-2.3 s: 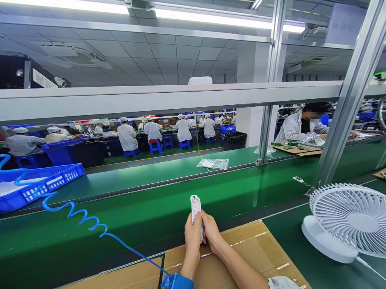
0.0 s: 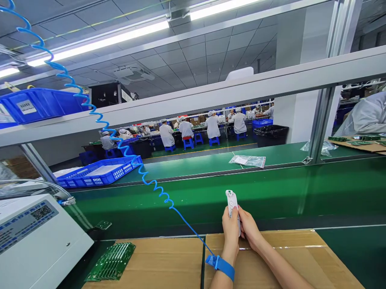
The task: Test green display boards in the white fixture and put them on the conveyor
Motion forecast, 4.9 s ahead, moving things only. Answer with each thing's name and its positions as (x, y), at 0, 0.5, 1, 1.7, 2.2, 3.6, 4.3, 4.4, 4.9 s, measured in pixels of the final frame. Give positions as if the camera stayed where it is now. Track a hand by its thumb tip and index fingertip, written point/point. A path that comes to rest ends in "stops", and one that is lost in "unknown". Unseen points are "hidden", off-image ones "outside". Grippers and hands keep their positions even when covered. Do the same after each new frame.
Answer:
white plastic test fixture: (233, 211) (233, 211) (233, 210) (231, 204) (231, 202) (232, 207) stops
left hand: (237, 205)/(238, 209) (236, 204)/(238, 210) (236, 204)/(237, 209) (237, 200)/(234, 202) stops
right hand: (235, 206)/(233, 216) (237, 208)/(233, 216) (236, 205)/(232, 215) (235, 197)/(231, 206) unknown

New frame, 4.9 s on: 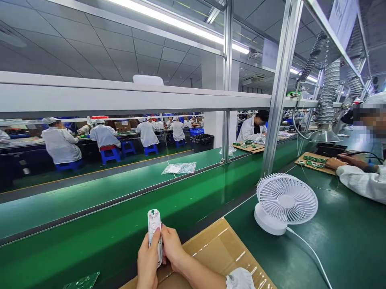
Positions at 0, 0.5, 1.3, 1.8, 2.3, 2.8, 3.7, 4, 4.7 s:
white plastic test fixture: (155, 236) (155, 235) (155, 235) (155, 235) (149, 235) (148, 236) (146, 239) (145, 234) (160, 234)
green display circuit board: (83, 283) (83, 283) (83, 283) (83, 283) (133, 251) (163, 233) (157, 228) (152, 230) (126, 241)
left hand: (162, 227)/(161, 227) (162, 227)/(160, 227) (162, 227)/(161, 228) (162, 227)/(161, 228) (157, 227)/(156, 231) (157, 228)/(155, 232) (156, 227)/(155, 230) (161, 228)/(154, 230) (165, 227)/(168, 225)
right hand: (160, 222)/(154, 240) (160, 222)/(154, 238) (160, 222)/(153, 239) (159, 222)/(154, 239) (168, 226)/(164, 218) (166, 238)/(168, 226) (166, 224)/(154, 218) (168, 215)/(165, 211) (165, 212)/(163, 207)

